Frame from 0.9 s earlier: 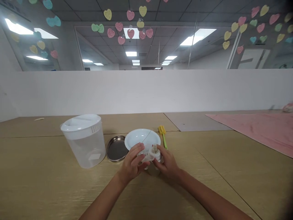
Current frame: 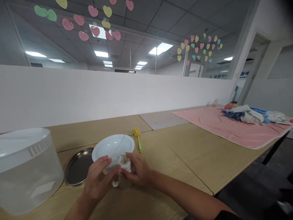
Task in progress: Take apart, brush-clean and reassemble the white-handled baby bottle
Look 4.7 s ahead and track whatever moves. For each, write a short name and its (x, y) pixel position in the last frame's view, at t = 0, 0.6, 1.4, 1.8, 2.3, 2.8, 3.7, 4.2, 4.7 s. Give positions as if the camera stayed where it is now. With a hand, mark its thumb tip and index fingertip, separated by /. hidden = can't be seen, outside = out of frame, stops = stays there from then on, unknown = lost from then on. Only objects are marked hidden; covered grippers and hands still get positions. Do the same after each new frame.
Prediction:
white-handled baby bottle: (125, 171) (124, 173) (123, 177) (123, 178) (124, 177) (125, 174) stops
clear dome bottle cap: (115, 165) (118, 162) (120, 163) (120, 165) (120, 164) (123, 162) stops
left hand: (112, 167)/(118, 167) (117, 171)/(116, 165) (119, 177)/(116, 168) (118, 175)/(121, 164) (124, 174)/(120, 158) (126, 176)/(125, 156) (126, 175)/(124, 156) (125, 174)/(125, 157) (124, 171)/(125, 157)
right hand: (121, 173)/(122, 158) (122, 174)/(122, 159) (123, 173)/(121, 163) (123, 172)/(120, 162) (125, 172)/(122, 154) (125, 173)/(122, 158) (126, 172)/(122, 157) stops

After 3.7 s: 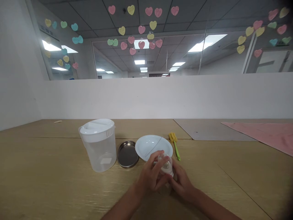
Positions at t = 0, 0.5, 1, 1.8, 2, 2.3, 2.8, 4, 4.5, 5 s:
left hand: (169, 177)/(168, 159) (168, 176)/(169, 159) (167, 173)/(169, 159) (170, 171)/(170, 159) (170, 172)/(170, 159) (170, 177)/(168, 159) (169, 177)/(170, 159) (166, 167)/(164, 160) stops

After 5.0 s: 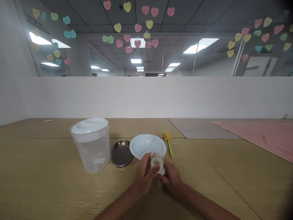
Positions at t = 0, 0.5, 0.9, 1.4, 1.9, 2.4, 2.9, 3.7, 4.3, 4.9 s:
white-handled baby bottle: (158, 174) (158, 174) (157, 174) (156, 175) (156, 175) (156, 176) (156, 177) (153, 178) stops
clear dome bottle cap: (157, 160) (156, 160) (153, 159) (151, 160) (152, 161) (154, 162) (156, 163) (142, 149) (141, 153) (147, 153)
left hand: (158, 164)/(157, 160) (158, 166)/(156, 156) (155, 167)/(150, 150) (153, 170)/(149, 151) (154, 172)/(149, 153) (156, 172)/(151, 153) (157, 175)/(152, 153) (145, 150)/(142, 142) (142, 154)/(143, 146) (145, 152)/(151, 156)

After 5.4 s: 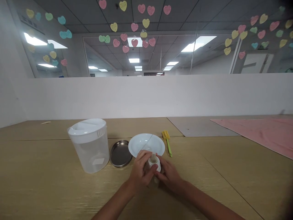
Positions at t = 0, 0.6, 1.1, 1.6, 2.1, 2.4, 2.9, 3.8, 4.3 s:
white bottle collar with nipple: (154, 161) (153, 161) (153, 161) (153, 161) (147, 158) (139, 150) (141, 149) (147, 153) hidden
left hand: (156, 165)/(158, 156) (156, 166)/(153, 151) (152, 161)/(151, 152) (154, 164)/(150, 151) (151, 160)/(142, 150) (139, 152)/(133, 145) (143, 150)/(139, 144) (142, 152)/(146, 153) (152, 165)/(153, 160)

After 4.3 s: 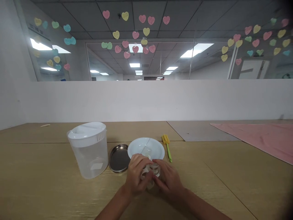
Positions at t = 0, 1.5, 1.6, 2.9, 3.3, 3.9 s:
left hand: (151, 171)/(153, 165) (140, 154)/(141, 153) (140, 154)/(142, 153) (124, 145)/(123, 146) (130, 146)/(128, 148) (138, 155)/(139, 153)

